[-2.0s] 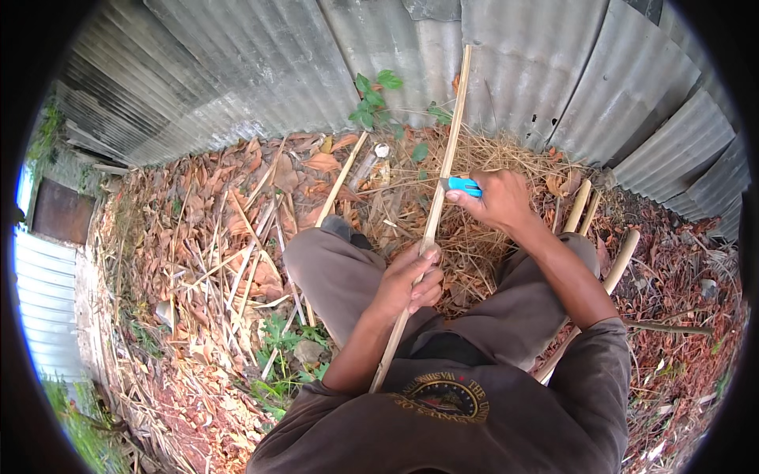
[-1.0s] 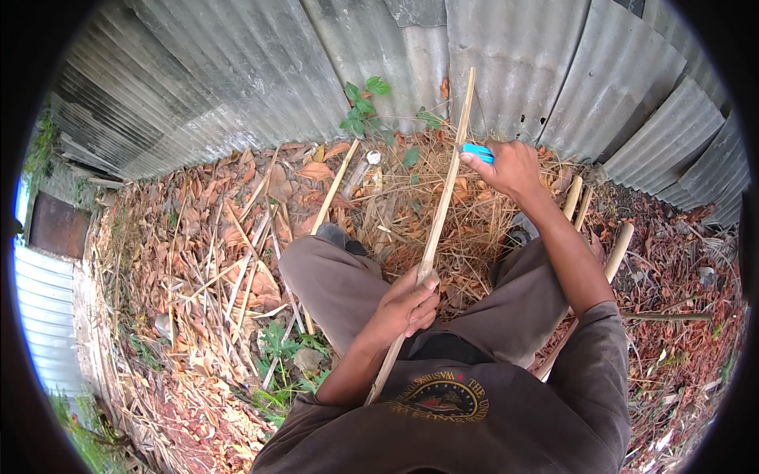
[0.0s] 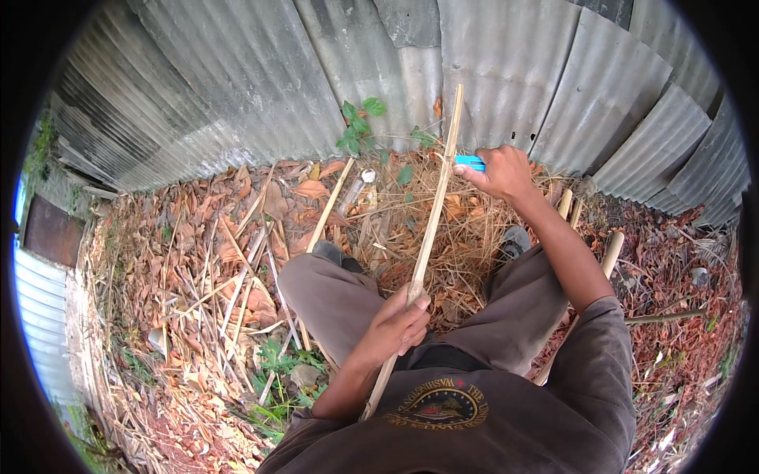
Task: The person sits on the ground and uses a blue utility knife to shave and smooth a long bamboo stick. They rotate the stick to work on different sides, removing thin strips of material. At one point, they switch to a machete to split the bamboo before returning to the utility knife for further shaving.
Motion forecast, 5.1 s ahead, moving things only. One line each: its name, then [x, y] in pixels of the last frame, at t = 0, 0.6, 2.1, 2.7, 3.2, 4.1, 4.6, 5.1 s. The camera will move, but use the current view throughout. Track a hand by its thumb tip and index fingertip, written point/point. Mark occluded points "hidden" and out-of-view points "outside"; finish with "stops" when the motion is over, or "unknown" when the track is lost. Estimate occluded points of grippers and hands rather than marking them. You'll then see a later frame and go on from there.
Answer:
long split bamboo stick: [422, 264] [423, 263] [401, 238] [402, 246] [433, 272] [408, 234] [433, 251] [440, 269]
blue utility knife: [470, 162] [475, 128] [426, 241] [431, 213] [491, 125] [432, 223] [481, 143] [504, 132]
left hand: [423, 300]/[426, 305] [423, 297]/[423, 304] [410, 264]/[414, 263] [410, 276]/[413, 277] [434, 311]/[433, 320] [416, 264]/[419, 261] [437, 285]/[439, 284] [440, 309]/[438, 313]
right hand: [455, 170]/[484, 167] [461, 134]/[484, 132] [412, 262]/[444, 237] [417, 220]/[448, 209] [478, 126]/[500, 131] [418, 245]/[450, 214] [463, 147]/[491, 153] [485, 139]/[514, 137]

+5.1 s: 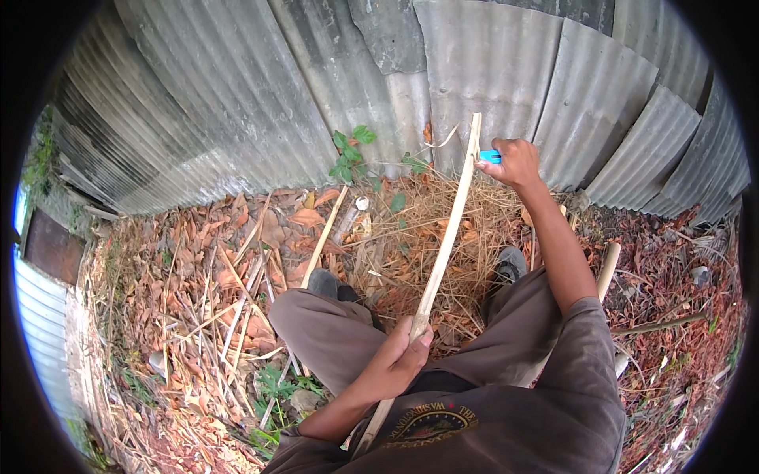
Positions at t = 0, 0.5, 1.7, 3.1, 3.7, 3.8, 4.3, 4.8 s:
long split bamboo stick: [428, 299] [405, 320] [410, 325] [387, 275] [401, 273] [406, 274] [415, 276] [440, 297]
blue utility knife: [490, 156] hidden [475, 185] [425, 259] [423, 269] [432, 249] [454, 197] [500, 145]
left hand: [429, 337]/[428, 341] [404, 363]/[404, 366] [409, 367]/[410, 370] [398, 297]/[396, 294] [414, 307]/[411, 300] [418, 309]/[414, 301] [429, 322]/[420, 311] [447, 353]/[437, 344]
right hand: [471, 165]/[500, 160] [532, 144]/[541, 162] [465, 195]/[482, 183] [419, 273]/[441, 258] [415, 276]/[440, 257] [419, 269]/[445, 247] [440, 210]/[463, 200] [493, 141]/[509, 148]

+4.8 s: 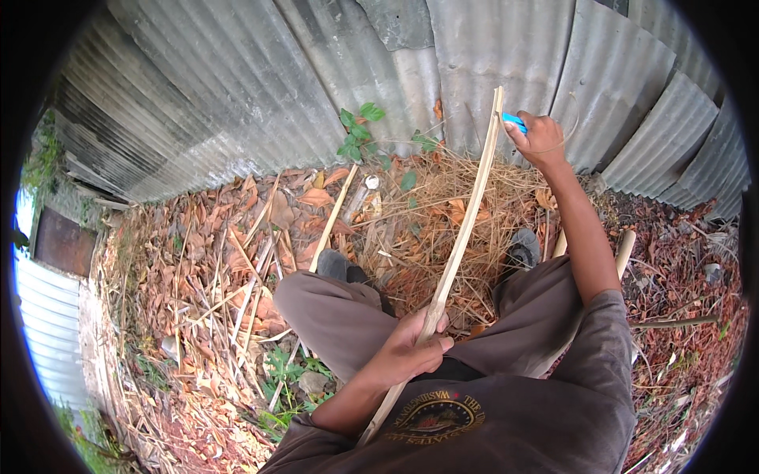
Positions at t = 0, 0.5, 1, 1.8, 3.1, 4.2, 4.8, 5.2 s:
long split bamboo stick: [446, 283] [404, 278] [409, 258] [412, 255] [409, 269] [398, 263] [398, 256] [398, 262]
blue utility knife: [514, 122] [481, 177] [434, 251] [439, 229] hidden [422, 262] [424, 246] [438, 212]
left hand: [451, 343]/[442, 332] [405, 309]/[414, 308] [403, 282]/[418, 286] [406, 278]/[419, 287] [393, 301]/[419, 288] [397, 285]/[407, 272] [402, 281]/[411, 270] [400, 290]/[407, 275]
right hand: [505, 118]/[523, 126] [521, 161]/[546, 185] [421, 272]/[453, 250] [426, 247]/[459, 228] [527, 131]/[537, 158] [408, 285]/[445, 262] [413, 266]/[446, 237] [423, 226]/[455, 213]

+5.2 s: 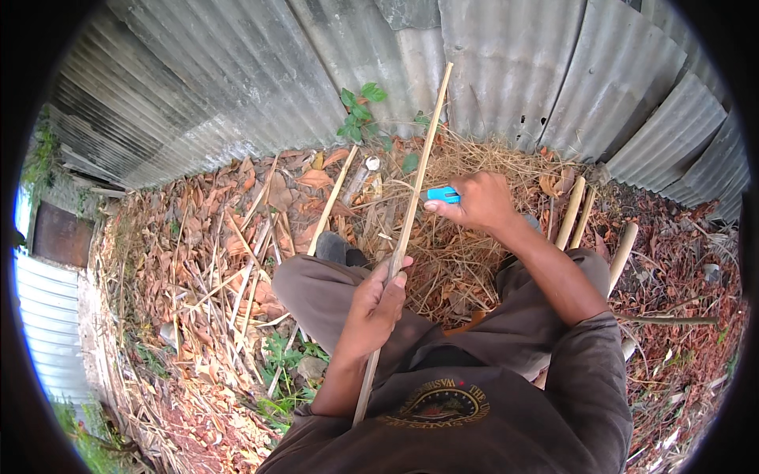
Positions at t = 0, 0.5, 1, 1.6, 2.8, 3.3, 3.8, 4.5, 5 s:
long split bamboo stick: [402, 246] [419, 257] [448, 289] [409, 239] [418, 257] [428, 287] [408, 246] [411, 249] [420, 256]
blue utility knife: [444, 194] [473, 147] [463, 175] [447, 217] [473, 156] [456, 196] [435, 244] [439, 229] [469, 157]
left hand: [404, 276]/[411, 260] [416, 293]/[423, 276] [433, 350]/[444, 329] [408, 264]/[418, 250] [414, 295]/[416, 273] [415, 330]/[430, 315] [396, 268]/[416, 270] [403, 279]/[425, 271] [413, 287]/[428, 274]
right hand: [428, 209]/[460, 196] [458, 153]/[486, 150] [544, 95]/[558, 117] [437, 231]/[475, 219] [450, 172]/[485, 179] [565, 100]/[574, 134] [419, 271]/[461, 242] [427, 235]/[464, 220] [451, 164]/[484, 164]

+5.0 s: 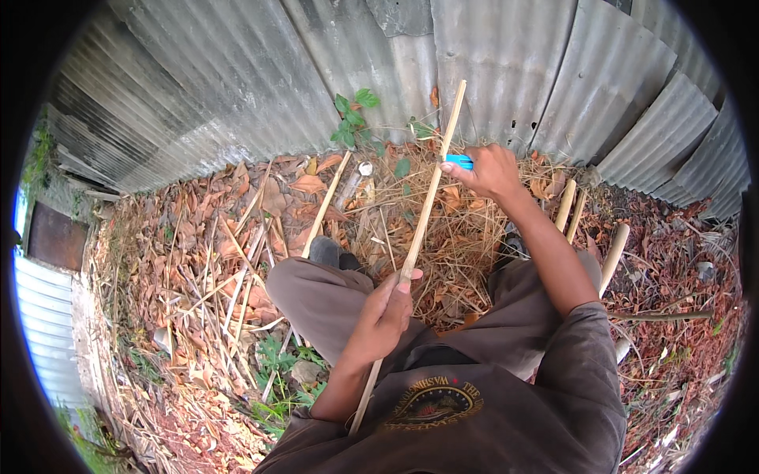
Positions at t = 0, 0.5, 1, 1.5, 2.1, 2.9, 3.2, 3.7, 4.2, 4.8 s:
long split bamboo stick: [412, 257] [424, 307] [396, 236] [419, 254] [419, 262] [437, 279] [433, 272] [461, 319] [394, 252] [394, 262]
blue utility knife: [459, 161] [442, 192] [421, 229] [476, 142] [484, 130] [515, 146] [494, 171] [461, 203] [423, 239] [443, 172]
left hand: [406, 286]/[420, 275] [409, 336]/[425, 323] [396, 254]/[409, 245] [413, 275]/[424, 263] [417, 301]/[425, 282] [429, 312]/[436, 288] [427, 309]/[435, 290] [430, 355]/[442, 335] [394, 287]/[399, 268] [393, 302]/[394, 281]
right hand: [442, 168]/[474, 168] [548, 110]/[561, 137] [410, 238]/[444, 228] [450, 149]/[484, 169] [478, 120]/[504, 142] [488, 148]/[517, 173] [477, 170]/[510, 182] [551, 111]/[561, 144] [409, 257]/[444, 238] [424, 181]/[458, 182]

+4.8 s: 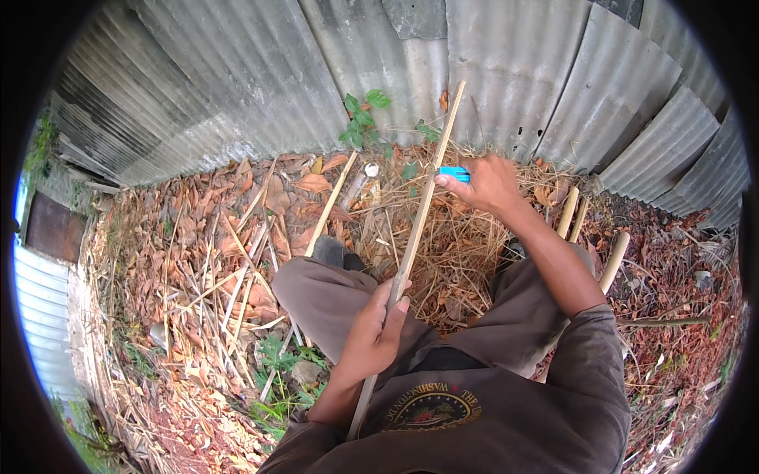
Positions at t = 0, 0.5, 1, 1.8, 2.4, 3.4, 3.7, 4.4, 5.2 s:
long split bamboo stick: [407, 263] [420, 293] [413, 248] [416, 257] [423, 249] [422, 242] [405, 241] [413, 251] [406, 256]
blue utility knife: [454, 174] [449, 194] [443, 215] [461, 175] [477, 141] [443, 231] [429, 229] [460, 146] [473, 170]
left hand: [405, 303]/[406, 282] [415, 333]/[421, 315] [418, 279]/[411, 253] [420, 291]/[419, 267] [425, 288]/[430, 269] [415, 269]/[431, 256] [407, 271]/[420, 258] [410, 286]/[428, 275] [396, 277]/[418, 268]
right hand: [435, 183]/[468, 185] [537, 110]/[543, 139] [428, 225]/[461, 218] [446, 178]/[478, 187] [460, 147]/[489, 152] [430, 252]/[463, 228] [416, 250]/[451, 220] [442, 158]/[475, 157] [456, 173]/[486, 186]

